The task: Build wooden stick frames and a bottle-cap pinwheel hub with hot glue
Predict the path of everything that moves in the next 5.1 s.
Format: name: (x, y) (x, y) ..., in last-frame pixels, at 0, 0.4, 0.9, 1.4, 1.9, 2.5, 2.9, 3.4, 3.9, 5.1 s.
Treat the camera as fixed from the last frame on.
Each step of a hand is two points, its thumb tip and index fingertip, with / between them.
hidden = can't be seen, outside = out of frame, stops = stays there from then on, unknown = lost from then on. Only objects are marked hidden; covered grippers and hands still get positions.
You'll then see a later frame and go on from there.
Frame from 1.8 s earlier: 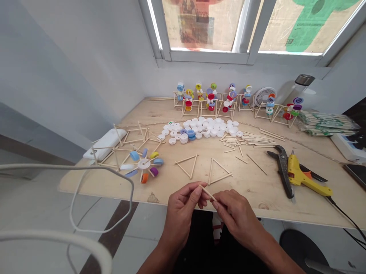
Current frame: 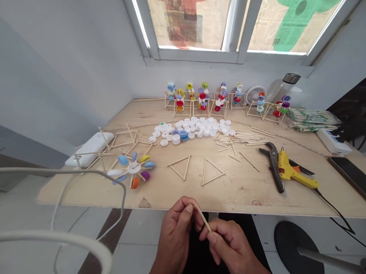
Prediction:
short wooden stick: (203, 218) (231, 211) (225, 199) (225, 193) (219, 190) (222, 196) (218, 211) (208, 216) (216, 183) (212, 139)
left hand: (196, 203)/(197, 214) (178, 210)/(180, 230) (223, 222)/(229, 214) (231, 209)/(230, 218) (226, 204)/(221, 212) (230, 212)/(223, 220) (215, 220)/(216, 217) (215, 216)/(218, 231) (220, 181)/(221, 194) (215, 137)/(215, 144)
right hand: (208, 235)/(199, 248) (234, 224)/(226, 233) (227, 209)/(218, 207) (264, 190)/(256, 181) (296, 177)/(293, 168) (224, 212)/(221, 213) (219, 221)/(216, 229) (216, 227)/(215, 240) (225, 198)/(217, 200) (219, 148)/(216, 153)

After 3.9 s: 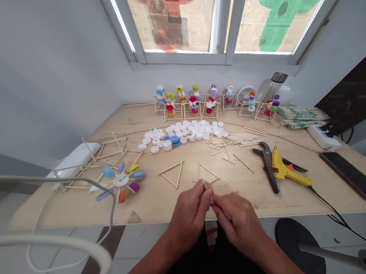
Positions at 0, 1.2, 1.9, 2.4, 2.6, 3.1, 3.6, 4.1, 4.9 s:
short wooden stick: (208, 192) (204, 144) (201, 144) (200, 147) (201, 148) (196, 142) (193, 141) stops
left hand: (211, 190)/(213, 204) (206, 141)/(206, 148) (203, 141)/(204, 147) (202, 141)/(203, 149) (203, 141)/(203, 150) (198, 137)/(199, 145) (194, 135)/(195, 143) stops
right hand: (218, 207)/(211, 209) (211, 152)/(209, 157) (209, 154)/(205, 158) (207, 155)/(206, 162) (210, 156)/(208, 163) (215, 150)/(210, 152) (210, 140)/(210, 141) (209, 140)/(210, 140) (211, 141)/(210, 143)

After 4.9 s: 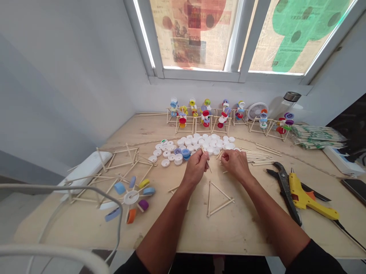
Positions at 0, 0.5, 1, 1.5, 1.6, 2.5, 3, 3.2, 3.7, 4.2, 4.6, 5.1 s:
short wooden stick: (206, 161) (212, 169) (213, 167) (216, 165) (216, 165) (216, 164) (206, 159) (206, 159) (212, 162) (218, 162) (215, 162) (215, 161)
short wooden stick: (219, 156) (217, 166) (218, 168) (220, 168) (220, 168) (218, 170) (208, 164) (210, 164) (214, 166) hidden hidden hidden
left hand: (208, 152)/(208, 161) (218, 160)/(219, 167) (221, 161)/(218, 168) (221, 165)/(219, 171) (221, 165)/(220, 171) (221, 163)/(219, 170) (212, 155)/(210, 160) (211, 153)/(209, 158) (219, 157)/(216, 162) (223, 163)/(225, 164) (220, 161)/(222, 162) (220, 162)/(221, 164)
right hand: (224, 158)/(223, 160) (221, 169)/(221, 173) (221, 172)/(219, 174) (222, 174)/(221, 177) (223, 174)/(222, 177) (223, 173)/(224, 177) (213, 191)/(213, 196) (200, 249)/(206, 252) (222, 179)/(220, 179) (227, 161)/(229, 168) (231, 151)/(229, 159) (239, 160)/(238, 163)

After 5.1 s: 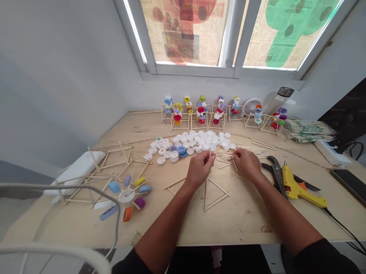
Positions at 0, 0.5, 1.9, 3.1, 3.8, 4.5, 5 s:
short wooden stick: (210, 157) (210, 156) (215, 158) (217, 157) (218, 160) (210, 154) hidden
left hand: (215, 158)/(216, 159) (215, 157)/(217, 160) (216, 157)/(217, 162) (218, 159)/(222, 160) (220, 161)/(224, 160) (213, 152)/(214, 155) (224, 157)/(225, 159)
right hand: (235, 155)/(234, 158) (234, 155)/(232, 157) (222, 162)/(219, 163) (222, 158)/(219, 160) (222, 159)/(220, 163) (227, 162)/(226, 169) (230, 212)/(233, 216)

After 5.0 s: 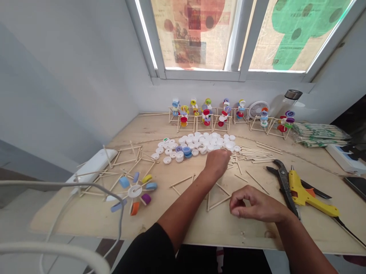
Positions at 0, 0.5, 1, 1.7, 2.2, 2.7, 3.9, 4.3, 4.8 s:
short wooden stick: hidden hidden hidden hidden hidden (210, 176) hidden hidden (227, 180)
long wooden stick: (257, 182) (248, 173) (247, 174) (246, 180) (246, 179) (245, 176) (213, 183) (208, 180) (206, 184)
left hand: (228, 159)/(229, 160) (226, 164)/(227, 167) (225, 164)/(226, 167) (221, 166)/(223, 166) (215, 175)/(217, 177) (218, 181)/(222, 176) (221, 174)/(225, 178) (214, 170)/(215, 173) (216, 178)/(214, 179)
right hand: (232, 213)/(235, 217) (252, 173)/(252, 174) (253, 176)/(252, 178) (251, 179)/(245, 169) (252, 179)/(250, 179) (249, 178)/(249, 181) (227, 199)/(228, 207) (227, 239)/(218, 238) (235, 186)/(232, 185)

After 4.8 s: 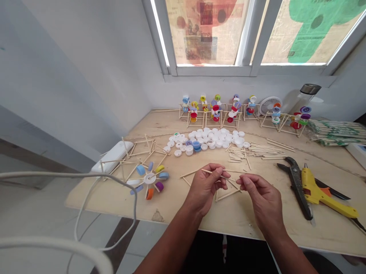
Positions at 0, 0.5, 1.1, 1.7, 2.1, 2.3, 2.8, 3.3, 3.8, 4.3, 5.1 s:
short wooden stick: (236, 172) (240, 170) (234, 170) (232, 172) (237, 173) (250, 176) (238, 173) (245, 163) (243, 164) (244, 168) (253, 156)
long wooden stick: (216, 174) (217, 177) (217, 179) (219, 183) (221, 185) (216, 186) (223, 188) (219, 183) (223, 177) (225, 181) (219, 178)
left hand: (225, 168)/(223, 170) (227, 173)/(224, 172) (227, 175)/(230, 177) (225, 180)/(230, 180) (230, 178)/(232, 182) (225, 173)/(227, 178) (234, 178)/(234, 185) (228, 178)/(230, 183) (233, 171)/(232, 170) (236, 176)/(235, 174) (230, 172)/(223, 173)
right hand: (244, 178)/(240, 178) (242, 170)/(237, 170) (235, 167)/(231, 173) (238, 168)/(233, 177) (243, 169)/(239, 178) (249, 176)/(244, 187) (240, 181)/(236, 186) (248, 157)/(247, 163) (247, 160)/(242, 162) (247, 164)/(242, 166) (259, 153)/(258, 155)

